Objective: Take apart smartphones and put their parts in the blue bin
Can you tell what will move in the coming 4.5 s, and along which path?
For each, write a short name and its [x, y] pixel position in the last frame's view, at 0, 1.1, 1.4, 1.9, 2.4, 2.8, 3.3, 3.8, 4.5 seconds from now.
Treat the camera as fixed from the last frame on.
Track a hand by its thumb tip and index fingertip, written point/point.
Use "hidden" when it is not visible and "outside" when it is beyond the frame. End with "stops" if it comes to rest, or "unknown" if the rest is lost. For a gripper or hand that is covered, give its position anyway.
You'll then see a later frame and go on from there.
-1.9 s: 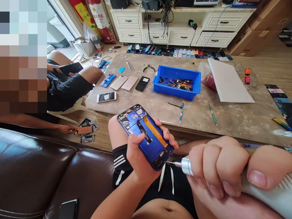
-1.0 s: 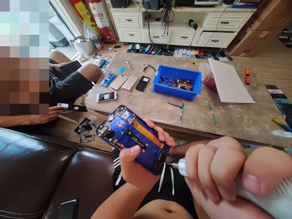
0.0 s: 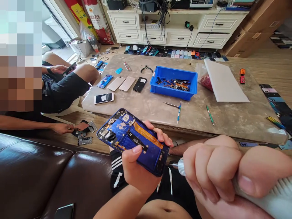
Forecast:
opened blue smartphone: [133, 141] [136, 145] [135, 146] [135, 146] [133, 147] [137, 145] [134, 146] [132, 148] [131, 150]
white and blue electric screwdriver: [246, 185] [251, 173] [252, 173] [252, 174] [249, 174] hidden [250, 176] [255, 181] hidden
left hand: [140, 145]/[152, 129] [138, 151]/[153, 132] [139, 152]/[152, 132] [139, 153]/[153, 132] [139, 154]/[148, 129] [143, 150]/[155, 133] [137, 151]/[148, 130] [135, 157]/[145, 129] [141, 157]/[148, 134]
right hand: [251, 183]/[252, 200] [276, 172]/[255, 178] [271, 167]/[254, 177] unknown

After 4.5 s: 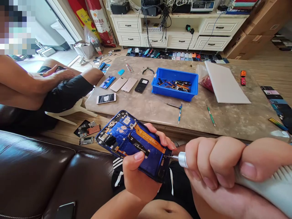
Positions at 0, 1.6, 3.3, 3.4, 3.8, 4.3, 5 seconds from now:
opened blue smartphone: [134, 145] [131, 145] [128, 148] [126, 148] [128, 146] [128, 148] [129, 152]
white and blue electric screwdriver: hidden [245, 170] [248, 167] [246, 164] [245, 163] [246, 164] [244, 165]
left hand: [143, 151]/[150, 130] [138, 153]/[148, 132] [150, 156]/[151, 133] [149, 160]/[147, 134] [148, 155]/[145, 133] [141, 158]/[146, 134] [139, 162]/[145, 138]

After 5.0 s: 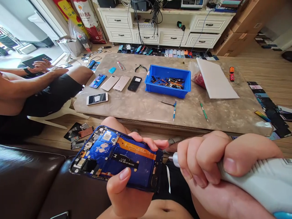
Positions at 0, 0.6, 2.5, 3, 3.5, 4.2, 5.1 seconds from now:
opened blue smartphone: [118, 159] [118, 160] hidden [132, 101] [132, 119] [135, 121] [140, 131]
white and blue electric screwdriver: [241, 169] [239, 170] hidden [204, 96] [196, 104] [189, 107] [232, 107]

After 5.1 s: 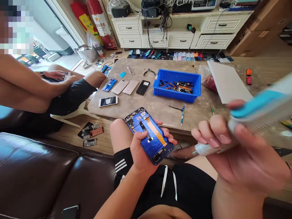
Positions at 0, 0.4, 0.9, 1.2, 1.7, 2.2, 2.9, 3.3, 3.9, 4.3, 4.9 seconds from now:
opened blue smartphone: [149, 135] [147, 140] [147, 141] [148, 142] [147, 142] [147, 141] [144, 144] [142, 144] [141, 146] stops
white and blue electric screwdriver: [249, 119] [236, 154] [237, 151] [234, 149] [231, 149] [227, 146] [211, 155] [208, 165] [208, 159] [212, 160] [215, 171]
left hand: [148, 130]/[160, 123] [148, 135]/[160, 129] [150, 137]/[162, 131] [151, 137]/[161, 130] [152, 137]/[161, 131] [150, 136]/[160, 130] [148, 140]/[156, 134] [147, 142]/[154, 135] [146, 143]/[154, 135] stops
right hand: [236, 127]/[232, 112] [229, 135]/[242, 138] [222, 134]/[234, 137] [213, 132]/[226, 133] [211, 133]/[226, 134] [209, 132]/[221, 133] [187, 142]/[201, 143] [183, 147]/[201, 153] [187, 144]/[204, 151] [196, 142]/[213, 151] [193, 150]/[213, 165]

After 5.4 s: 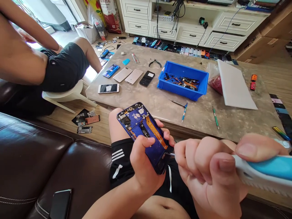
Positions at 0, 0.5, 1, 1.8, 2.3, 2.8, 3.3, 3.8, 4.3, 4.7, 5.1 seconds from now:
opened blue smartphone: [145, 136] [144, 136] [143, 136] [140, 133] [142, 134] [143, 136] [147, 136] [146, 137] [148, 143] stops
white and blue electric screwdriver: [246, 168] [241, 163] [246, 156] [250, 138] [239, 142] [235, 151] [249, 144] [240, 129] [219, 124] [217, 123] [220, 124]
left hand: [153, 137]/[161, 126] [152, 136]/[159, 126] [154, 140]/[159, 127] [146, 135]/[155, 123] [151, 139]/[158, 125] [152, 136]/[157, 127] [155, 138]/[162, 127] [155, 138]/[162, 126] [151, 147]/[164, 133] stops
right hand: [216, 147]/[226, 164] [209, 144]/[229, 157] [220, 139]/[240, 142] [228, 125]/[241, 126] [214, 130]/[228, 130] [214, 144]/[226, 148] [228, 134]/[239, 141] [227, 120]/[235, 121] [216, 113]/[217, 114] [214, 114]/[216, 115] [212, 114]/[218, 114]

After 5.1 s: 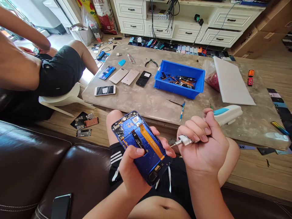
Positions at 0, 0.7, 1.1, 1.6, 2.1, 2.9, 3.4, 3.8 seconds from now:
opened blue smartphone: [142, 147] [142, 121] [138, 109] [140, 110] [150, 115] [147, 122] [153, 123] [158, 120]
white and blue electric screwdriver: [214, 123] [217, 123] [203, 125] [198, 109] [197, 107] [197, 112] stops
thin green tool: [211, 106] [211, 106] [211, 106] [211, 106] [211, 106] [216, 112] [216, 120] [271, 114]
left hand: [144, 149]/[157, 133] [143, 118]/[149, 114] [135, 102]/[141, 101] [142, 107]/[149, 104] [150, 112]/[164, 109] [145, 115]/[159, 113] [150, 117]/[169, 113] [156, 110]/[169, 111]
right hand: [207, 113]/[212, 113] [207, 115]/[211, 116] [201, 120]/[197, 120] [194, 112]/[198, 110] [187, 112]/[192, 110] [209, 117]/[213, 116] [212, 114]/[213, 115] [232, 124]/[237, 120]

